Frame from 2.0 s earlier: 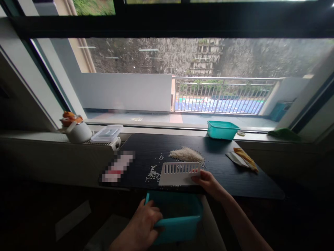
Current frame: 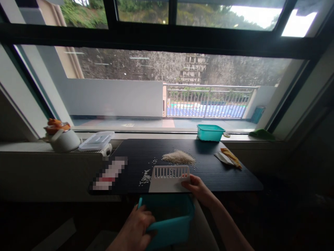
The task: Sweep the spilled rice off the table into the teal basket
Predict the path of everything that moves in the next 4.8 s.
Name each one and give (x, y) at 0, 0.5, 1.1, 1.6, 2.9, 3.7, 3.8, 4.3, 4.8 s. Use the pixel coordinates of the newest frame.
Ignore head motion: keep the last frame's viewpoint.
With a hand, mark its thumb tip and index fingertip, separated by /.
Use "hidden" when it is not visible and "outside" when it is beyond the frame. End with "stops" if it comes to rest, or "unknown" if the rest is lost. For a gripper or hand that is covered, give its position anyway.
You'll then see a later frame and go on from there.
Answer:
white slotted plastic scraper: (170, 178) (163, 171) (159, 168) (158, 167) (160, 175) (168, 174) (167, 177) (177, 165) (173, 169)
teal plastic basket: (166, 218) (165, 218) (159, 217) (158, 218) (156, 218) (162, 219) stops
left hand: (152, 232)/(153, 236) (151, 234)/(153, 234) (146, 232)/(146, 235) (144, 231)/(143, 236) (142, 229)/(142, 235) (149, 231)/(149, 235) (150, 231)/(149, 236) stops
right hand: (183, 182)/(179, 180) (175, 175)/(172, 173) (169, 172)/(167, 170) (167, 171)/(166, 168) (172, 179)/(168, 176) (179, 178)/(176, 175) (180, 181)/(176, 178) (187, 169)/(185, 166) (183, 173)/(181, 170)

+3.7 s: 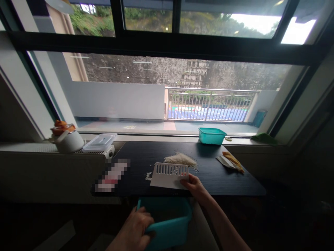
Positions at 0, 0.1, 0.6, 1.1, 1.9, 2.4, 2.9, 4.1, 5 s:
white slotted plastic scraper: (170, 176) (169, 180) (179, 168) (176, 171) (170, 176) (170, 174) (170, 178) (170, 177) (161, 164)
teal plastic basket: (164, 221) (165, 221) (165, 221) (165, 222) (165, 221) (165, 221) (164, 221) (163, 221) (158, 219)
left hand: (152, 233)/(152, 237) (153, 233)/(152, 238) (152, 234)/(151, 240) (151, 233)/(150, 241) (151, 234)/(150, 240) (151, 233)/(150, 239) (150, 234)/(151, 239) (149, 232)/(150, 238) (144, 229)/(145, 235)
right hand: (181, 180)/(178, 178) (183, 183)/(179, 181) (189, 172)/(187, 169) (186, 175)/(183, 172) (182, 180)/(179, 177) (180, 179)/(178, 177) (182, 182)/(179, 179) (183, 182)/(179, 179) (171, 169)/(170, 166)

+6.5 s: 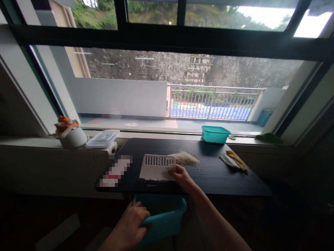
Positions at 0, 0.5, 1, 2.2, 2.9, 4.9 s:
white slotted plastic scraper: (159, 168) (158, 171) (156, 176) (175, 174) (160, 178) (195, 152)
left hand: (146, 226)/(147, 232) (146, 226)/(147, 232) (148, 225)/(148, 232) (153, 229)/(153, 236) (147, 227)/(148, 231) unknown
right hand: (168, 172)/(166, 169) (168, 174)/(166, 172) (168, 179)/(165, 175) (187, 180)/(183, 176) (173, 180)/(169, 177) (204, 157)/(202, 155)

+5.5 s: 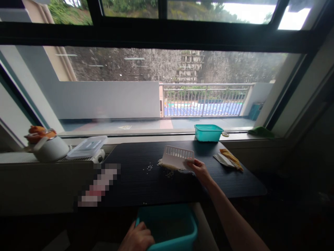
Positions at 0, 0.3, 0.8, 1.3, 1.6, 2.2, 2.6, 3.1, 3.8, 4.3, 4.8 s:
white slotted plastic scraper: (178, 158) (169, 167) (166, 178) (160, 182) (160, 190) (164, 185) (158, 185) (175, 167) (174, 161) (159, 174) (167, 175)
teal plastic basket: hidden hidden (167, 237) (164, 240) stops
pile of white rice: (172, 166) (173, 167) (172, 165) (172, 167) (174, 167) (174, 167) (174, 167) (174, 167) (169, 172) (169, 176) (165, 180)
right hand: (187, 162)/(185, 160) (180, 171)/(177, 169) (179, 181)/(175, 178) (174, 187)/(170, 183) (174, 194)/(169, 190) (177, 189)/(173, 185) (172, 189)/(168, 186) (188, 175)/(186, 170) (182, 166)/(180, 164) (169, 179)/(166, 176) (178, 180)/(175, 177)

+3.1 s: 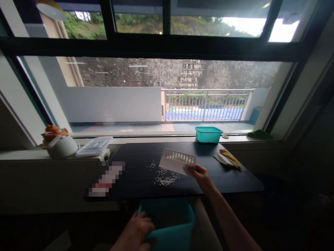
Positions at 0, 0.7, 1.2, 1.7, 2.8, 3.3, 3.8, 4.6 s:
white slotted plastic scraper: (177, 162) (176, 158) (162, 167) (170, 169) (170, 179) (168, 180) stops
pile of white rice: (176, 160) (172, 166) (171, 167) (168, 171) (170, 168) (170, 166) (171, 164) (172, 163)
left hand: (151, 244)/(152, 249) (151, 243)/(151, 247) (151, 242)/(152, 245) (152, 242)/(154, 246) (153, 241)/(152, 248) (153, 241)/(151, 246) (153, 240)/(152, 245) (151, 240)/(150, 240)
right hand: (188, 168)/(187, 164) (184, 161)/(181, 160) (172, 171)/(169, 170) (180, 172)/(177, 171) (184, 182)/(179, 179) (183, 183)/(178, 181) stops

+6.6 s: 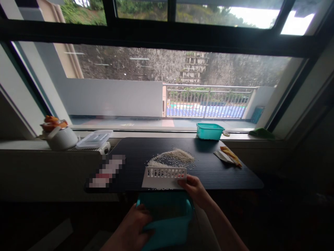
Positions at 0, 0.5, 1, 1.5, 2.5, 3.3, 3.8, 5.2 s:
white slotted plastic scraper: (165, 178) (156, 168) (156, 167) (160, 171) (165, 175) (168, 178) (166, 178) (163, 178)
teal plastic basket: (164, 218) (159, 216) (159, 215) (161, 216) (161, 217) (160, 217) (160, 216) (157, 217)
left hand: (151, 231)/(151, 234) (146, 228)/(145, 233) (146, 227)/(145, 233) (147, 228)/(147, 230) (148, 229)/(145, 235) (147, 227)/(143, 234) (147, 227)/(144, 235) (145, 225)/(140, 233)
right hand: (180, 180)/(174, 178) (167, 171)/(164, 170) (167, 171)/(164, 170) (172, 174)/(168, 172) (180, 179)/(174, 176) (185, 181)/(177, 179) (181, 180)/(175, 177) (178, 179)/(172, 176)

